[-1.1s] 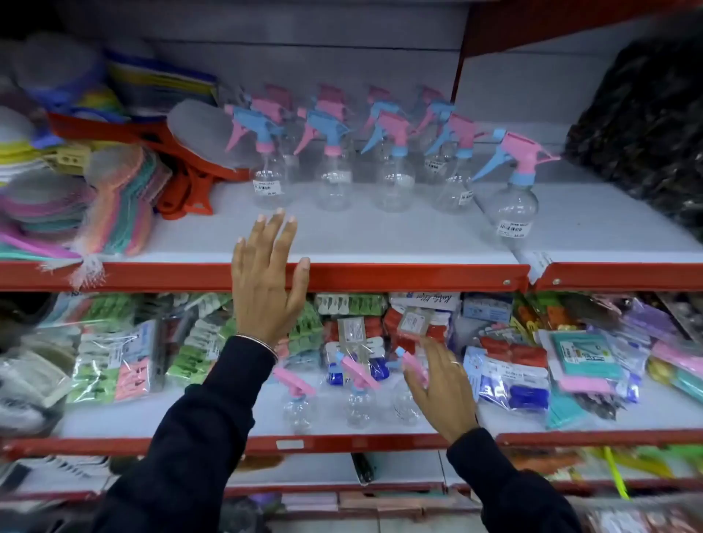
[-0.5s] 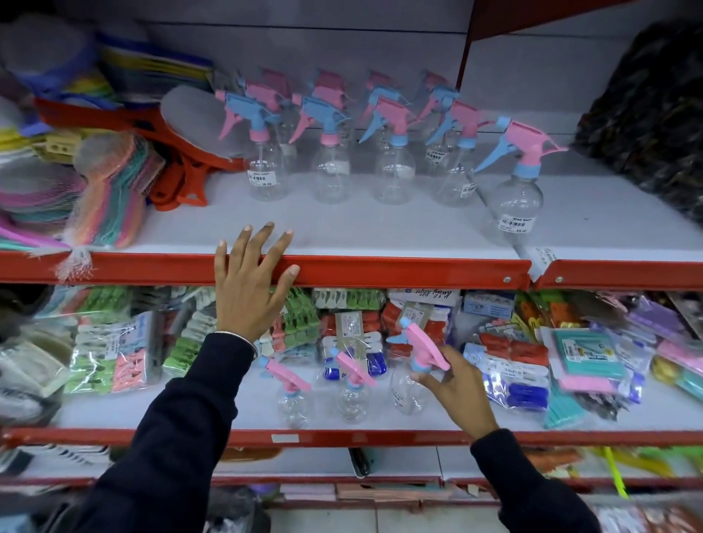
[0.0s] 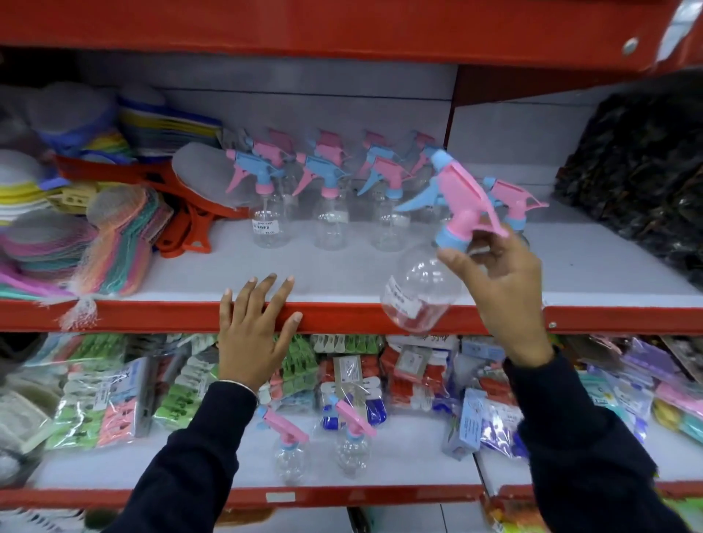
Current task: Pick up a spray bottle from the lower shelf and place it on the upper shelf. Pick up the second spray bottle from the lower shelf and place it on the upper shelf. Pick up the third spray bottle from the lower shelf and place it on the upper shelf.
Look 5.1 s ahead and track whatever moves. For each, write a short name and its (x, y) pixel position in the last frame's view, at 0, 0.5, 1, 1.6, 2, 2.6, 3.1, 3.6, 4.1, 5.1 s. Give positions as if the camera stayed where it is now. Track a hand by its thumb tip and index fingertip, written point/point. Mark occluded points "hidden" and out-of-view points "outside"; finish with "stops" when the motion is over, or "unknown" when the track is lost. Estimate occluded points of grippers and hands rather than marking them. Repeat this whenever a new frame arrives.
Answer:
clear spray bottle with pink head: (436, 251) (393, 233) stops
clear spray bottle with pink head: (353, 441) (353, 441) (353, 441) (347, 437) (354, 411) (318, 219) (313, 233) (306, 230) stops
clear spray bottle with pink head: (290, 451) (290, 451) (290, 451) (290, 451) (290, 451) (290, 451) (290, 451) (290, 451) (288, 445) (235, 223)
left hand: (295, 312)/(286, 281) (295, 311)/(287, 281) (294, 310)/(286, 281) (238, 307)/(233, 276) (239, 306)/(234, 275) (238, 308)/(234, 276) (239, 308)/(237, 278) (231, 309)/(227, 277) (192, 307)/(192, 276) (194, 308)/(196, 278)
right hand: (441, 249)/(458, 220) (389, 226)/(405, 215) (404, 223)/(415, 209) (341, 437)/(350, 401) (350, 414)/(361, 391) (319, 205)/(339, 201) (309, 218)/(328, 211) (316, 248)/(329, 230) (273, 455)/(291, 417) (211, 204)/(237, 207)

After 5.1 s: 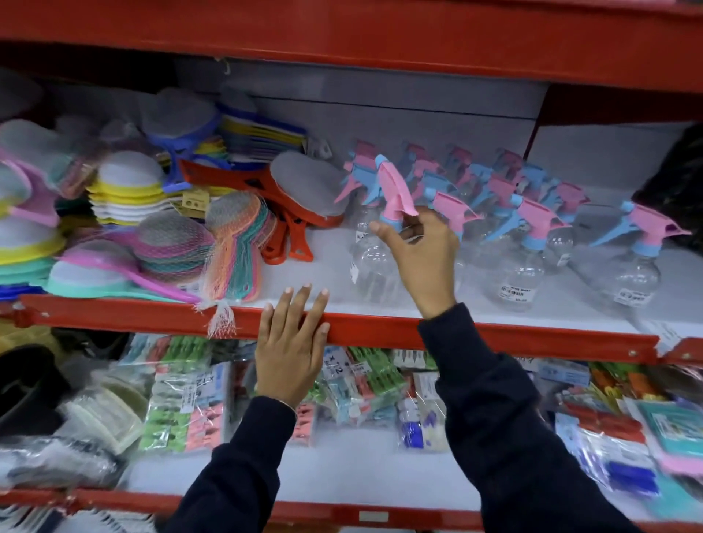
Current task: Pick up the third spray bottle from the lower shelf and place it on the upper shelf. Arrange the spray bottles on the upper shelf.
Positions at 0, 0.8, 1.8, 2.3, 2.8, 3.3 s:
clear spray bottle with pink head: (450, 238) (450, 238) (450, 238) (449, 253) stops
clear spray bottle with pink head: (381, 240) (369, 248) stops
left hand: (322, 321)/(319, 290) (330, 319)/(323, 290) (365, 274)/(353, 243) (439, 292)/(417, 253) (530, 296)/(505, 252) (539, 294)/(504, 255)
right hand: (371, 220)/(394, 225) (378, 238)/(385, 230) (464, 259)/(443, 254) (481, 250)/(478, 289) (590, 267)/(560, 254) (599, 264)/(558, 258)

